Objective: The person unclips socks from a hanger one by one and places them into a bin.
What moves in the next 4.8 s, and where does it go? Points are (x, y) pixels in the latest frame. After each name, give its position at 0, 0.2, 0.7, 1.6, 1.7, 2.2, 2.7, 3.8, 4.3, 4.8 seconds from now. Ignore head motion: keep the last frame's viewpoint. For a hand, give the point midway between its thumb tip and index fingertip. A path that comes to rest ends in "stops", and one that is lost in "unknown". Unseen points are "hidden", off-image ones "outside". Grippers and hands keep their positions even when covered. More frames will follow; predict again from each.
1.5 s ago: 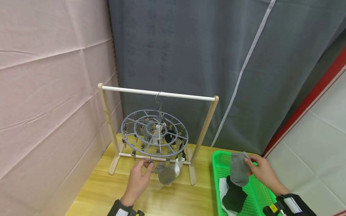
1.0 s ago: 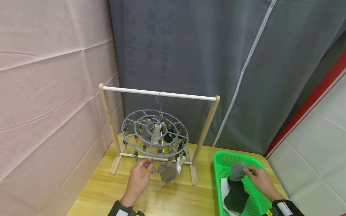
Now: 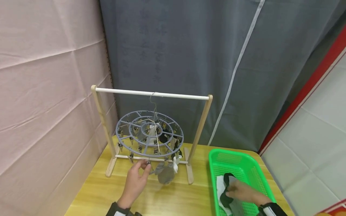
gray sock: (236, 202) (236, 200) (238, 194) stops
gray sock: (165, 173) (165, 173) (165, 173) (165, 173) (165, 173) (165, 173) (165, 173) (165, 173) (157, 182) (157, 186)
left hand: (151, 165) (151, 165) (150, 164) (150, 157) (148, 157) (141, 157) (146, 163) stops
right hand: (227, 195) (206, 167) (177, 151) (167, 154) (169, 153) (168, 155) (166, 157) (158, 170) (155, 176) (155, 180)

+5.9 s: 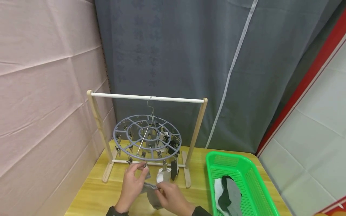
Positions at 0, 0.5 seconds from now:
gray sock: (153, 196) (178, 179)
right hand: (155, 192) (187, 180)

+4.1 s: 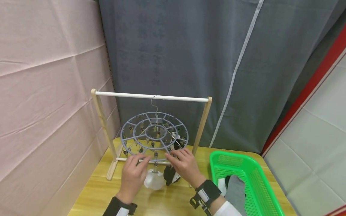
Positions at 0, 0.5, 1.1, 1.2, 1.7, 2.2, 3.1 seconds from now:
white sock: (155, 180) (155, 180) (155, 180) (155, 180) (153, 187) (154, 190) (198, 177)
left hand: (148, 161) (147, 166) (151, 168) (151, 168) (151, 168) (153, 170) (153, 172)
right hand: (168, 158) (161, 160) (160, 163) (160, 166) (154, 181) (156, 185) (207, 173)

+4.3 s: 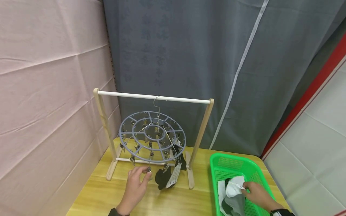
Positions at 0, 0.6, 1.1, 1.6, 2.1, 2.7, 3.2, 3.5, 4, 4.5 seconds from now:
round gray clip hanger: (152, 135) (153, 135) (152, 135) (152, 134) (153, 134) (159, 137) (157, 138) (153, 136) stops
white sock: (235, 186) (239, 200) stops
black sock: (163, 178) (163, 178) (163, 178) (163, 178) (163, 178) (163, 178) (163, 178) (163, 178) (151, 186) (149, 193)
left hand: (151, 173) (153, 173) (152, 172) (156, 164) (150, 162) (142, 165) (152, 169) stops
right hand: (245, 195) (221, 178) (180, 153) (176, 156) (172, 156) (165, 159) (157, 164) (158, 171) (155, 180) (156, 188)

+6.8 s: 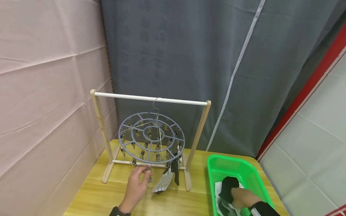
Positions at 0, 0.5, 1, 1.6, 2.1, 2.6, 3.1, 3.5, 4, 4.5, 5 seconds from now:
black and white striped sock: (164, 181) (164, 181) (164, 181) (164, 181) (164, 181) (164, 181) (151, 194) (151, 194) (166, 197) (224, 170) (242, 160)
left hand: (151, 172) (151, 170) (154, 166) (141, 162) (143, 168) (146, 171) (149, 172) (149, 173) (150, 173) (152, 175) (157, 176)

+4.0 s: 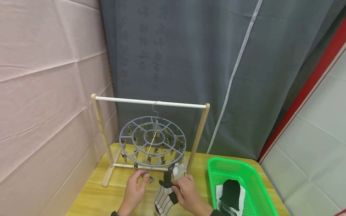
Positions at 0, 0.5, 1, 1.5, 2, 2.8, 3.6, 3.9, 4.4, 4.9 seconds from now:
round gray clip hanger: (152, 140) (154, 140) (157, 140) (157, 139) (156, 139) (157, 139) (159, 139) (160, 141) (157, 143) (156, 142)
black and white striped sock: (165, 197) (223, 172) (241, 162) (239, 166) (236, 179) (239, 182) stops
black sock: (168, 177) (168, 177) (168, 177) (168, 177) (168, 177) (168, 177) (168, 177) (168, 177) (168, 177) (165, 195)
left hand: (150, 176) (153, 177) (157, 179) (158, 179) (157, 178) (156, 172) (155, 166) (158, 174) stops
right hand: (174, 187) (229, 163) (240, 153) (240, 170) (230, 193) (183, 156) (179, 159) (175, 163) (174, 170) (166, 180)

